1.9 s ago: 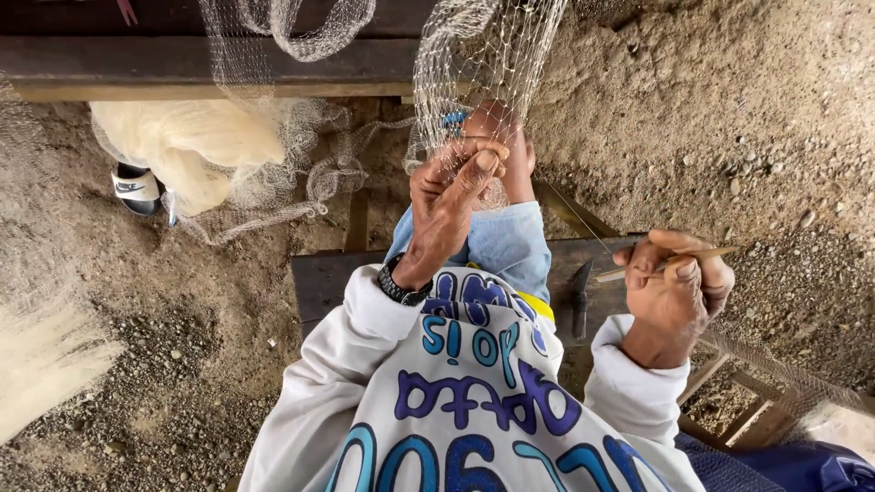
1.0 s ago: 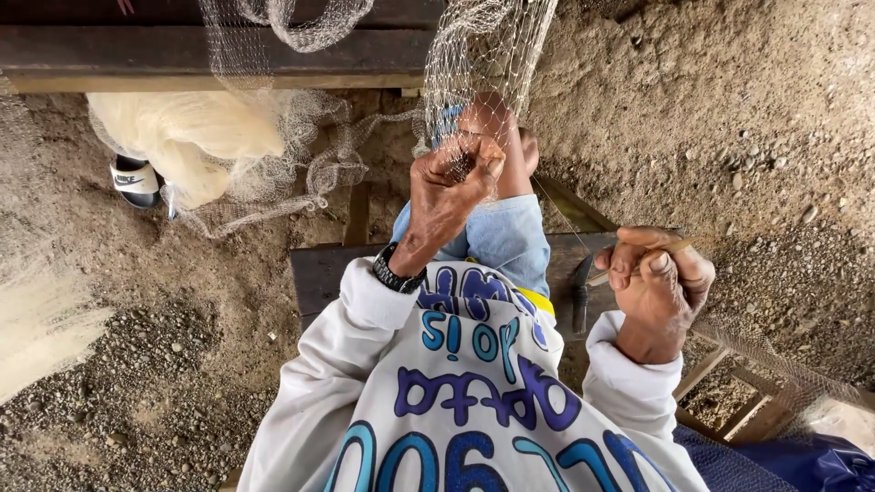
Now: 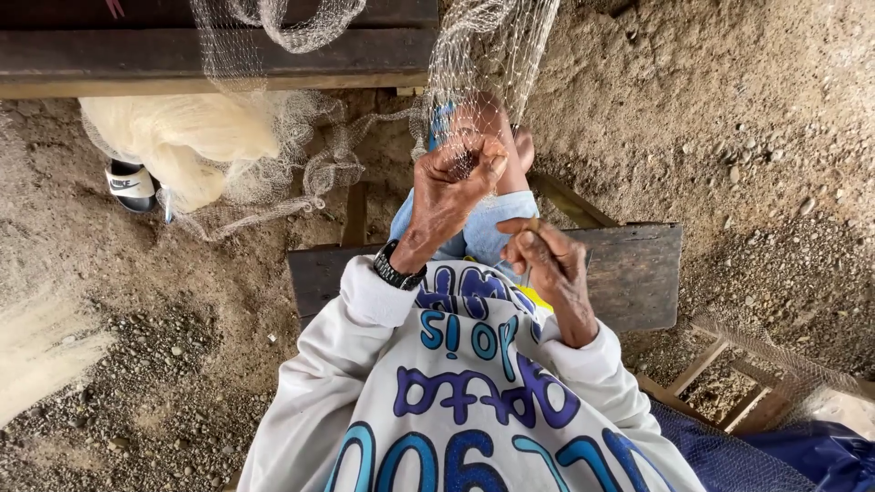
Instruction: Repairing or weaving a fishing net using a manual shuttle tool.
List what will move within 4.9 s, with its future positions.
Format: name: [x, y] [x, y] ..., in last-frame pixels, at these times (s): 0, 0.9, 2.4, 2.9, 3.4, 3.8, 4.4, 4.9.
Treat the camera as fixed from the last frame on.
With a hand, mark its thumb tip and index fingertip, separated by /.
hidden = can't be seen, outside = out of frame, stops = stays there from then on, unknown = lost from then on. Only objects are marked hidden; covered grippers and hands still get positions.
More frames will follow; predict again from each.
wooden netting shuttle: [530, 251] [575, 270] [661, 110] [534, 129] [496, 190] [520, 304] [514, 252] [509, 204]
white mesh fishing net: [485, 75] [482, 65] [456, 61] [467, 50] [469, 39] [468, 44] [442, 51] [425, 38]
left hand: [498, 156]/[492, 133] [456, 155]/[469, 152] [490, 157]/[495, 146] [505, 161]/[506, 145] [516, 126]/[495, 113] [504, 133]/[487, 113] [468, 125]/[481, 120] [447, 110]/[467, 106]
right hand: [527, 236]/[502, 230] [583, 279]/[545, 253] [642, 87]/[624, 81] [539, 132]/[536, 121] [509, 223]/[510, 231] [534, 301]/[503, 281] [575, 200]/[570, 171] [493, 164]/[497, 157]

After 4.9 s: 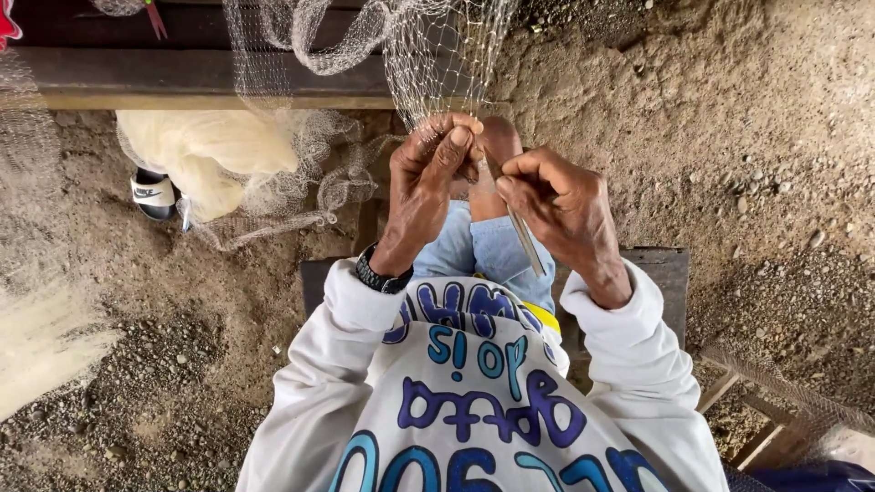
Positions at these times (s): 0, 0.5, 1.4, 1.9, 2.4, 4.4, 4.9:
wooden netting shuttle: [517, 219] [511, 168] [492, 168] [645, 58] [732, 257] hidden hidden
white mesh fishing net: [444, 66] [486, 78] [473, 72] [453, 76] [465, 83] stops
left hand: [461, 129]/[480, 127] [505, 159]/[508, 141] [464, 148]/[472, 138] [404, 218]/[442, 153] [446, 151]/[482, 153] [488, 165]/[481, 153] [482, 165]/[483, 160]
right hand: [502, 181]/[506, 175] [528, 155]/[528, 140] [511, 157]/[512, 156] [732, 15]/outside [812, 240]/[789, 205] unknown

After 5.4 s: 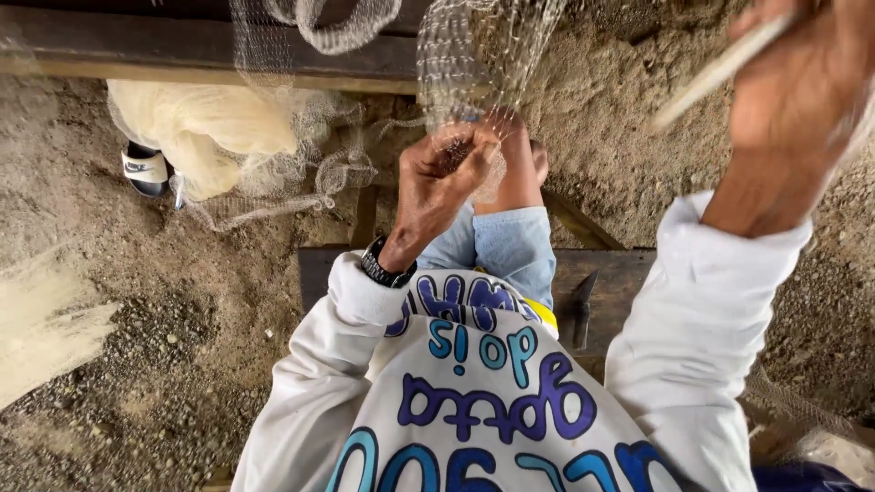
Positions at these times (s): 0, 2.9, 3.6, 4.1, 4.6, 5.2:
wooden netting shuttle: [731, 61] hidden [548, 181] [647, 347] [776, 239] [552, 264]
white mesh fishing net: [481, 68] [506, 83] [527, 83] [523, 80] [523, 84] [468, 65]
left hand: [488, 155]/[494, 149] [500, 174]/[513, 181] [519, 171]/[525, 185] [525, 190]/[532, 163] [527, 179]/[529, 164] [467, 138]/[472, 116]
right hand: [858, 14]/outside [578, 224]/[570, 216] [549, 190]/[554, 173] [661, 380]/[672, 367] outside [556, 277]/[542, 249]

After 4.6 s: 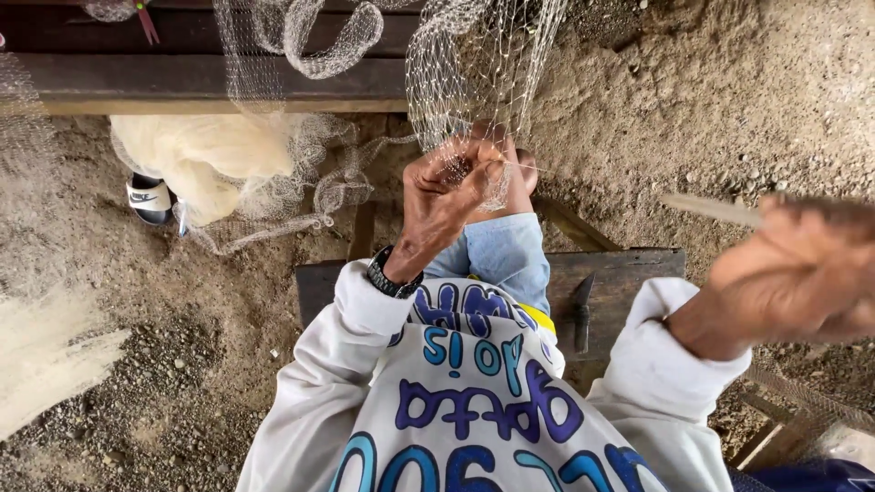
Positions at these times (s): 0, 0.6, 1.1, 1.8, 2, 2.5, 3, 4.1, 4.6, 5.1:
wooden netting shuttle: [738, 215] [535, 257] [610, 204] [624, 37] [593, 24] [510, 40] [464, 200] [554, 273] [539, 275] [523, 280]
white mesh fishing net: [479, 79] [430, 65] [411, 76] [410, 78] [408, 78] [428, 71] [422, 69] [446, 90] [446, 92] [453, 90]
left hand: [491, 171]/[492, 157] [434, 136]/[439, 115] [412, 160]/[432, 143] [416, 166]/[435, 156] [415, 168]/[433, 158] [448, 163]/[447, 153] [446, 162]/[448, 147] [468, 177]/[452, 142] [468, 184]/[463, 154] [470, 196]/[457, 170]
right hand: [859, 277]/[870, 253] [540, 271]/[524, 244] [614, 203]/[608, 173] [560, 58]/[548, 59] [533, 57]/[522, 54] [515, 61]/[506, 93] [491, 231]/[454, 267] [557, 280]/[543, 268] [539, 284]/[525, 271] [523, 286]/[509, 277]

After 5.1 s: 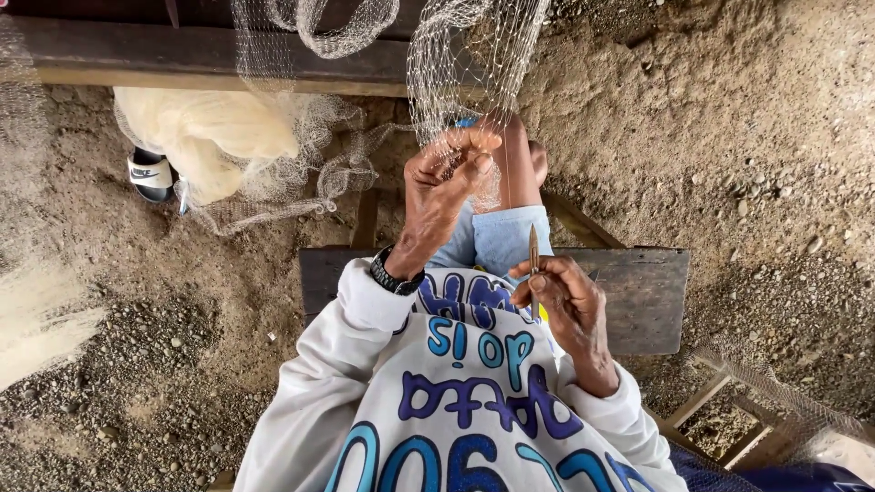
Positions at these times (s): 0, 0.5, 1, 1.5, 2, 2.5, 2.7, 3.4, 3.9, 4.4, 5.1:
wooden netting shuttle: [535, 272] [513, 274] [488, 261] [496, 253] [481, 262] [477, 270] [487, 256] [499, 256] [557, 219] [540, 133] [549, 120]
white mesh fishing net: [470, 75] [477, 76] [489, 80] [488, 81] [489, 81] [486, 80] [479, 80] [469, 77] stops
left hand: [482, 185]/[469, 158] [479, 171]/[485, 149] [512, 192]/[496, 159] [505, 197]/[506, 160] [507, 179]/[506, 158] [495, 174]/[504, 151] [493, 172]/[498, 144] [500, 173]/[494, 152] [497, 172]/[495, 154] [496, 169]/[498, 156] [490, 157]/[514, 143]
right hand: [535, 278]/[520, 268] [511, 283]/[498, 271] [488, 270]/[475, 259] [495, 258]/[480, 248] [482, 270]/[465, 261] [477, 280]/[461, 269] [487, 264]/[472, 255] [499, 263]/[483, 254] [552, 227]/[548, 214] [557, 130]/[550, 120] [551, 121]/[548, 111]

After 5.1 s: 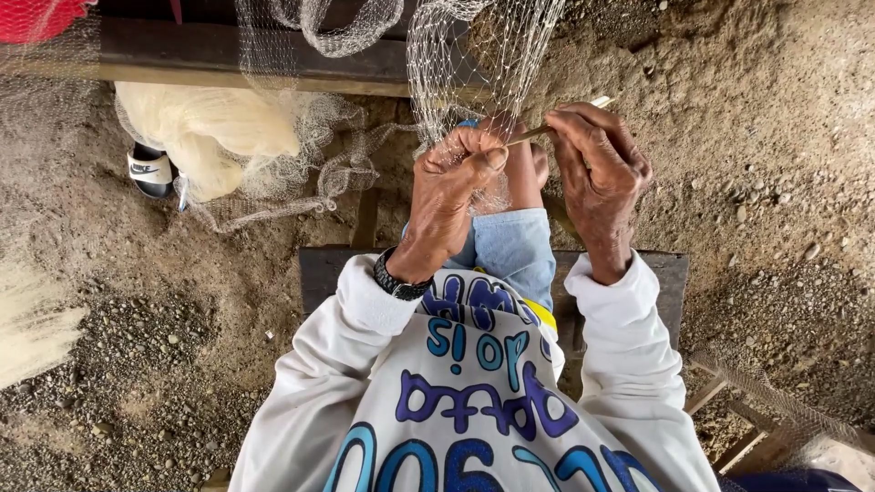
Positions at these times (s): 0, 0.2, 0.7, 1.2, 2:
wooden netting shuttle: [554, 124] [525, 136] [553, 300] [631, 107] [551, 188]
white mesh fishing net: [479, 75] [483, 76] [458, 65] [465, 80] [461, 75]
left hand: [495, 161]/[519, 147] [494, 177]/[495, 156] [494, 152]/[485, 138] [493, 161]/[491, 157] [492, 150]/[442, 140]
right hand: [555, 125]/[553, 116] [528, 140]/[529, 117] [525, 329]/[528, 320] [573, 134]/[566, 131] [536, 215]/[530, 220]

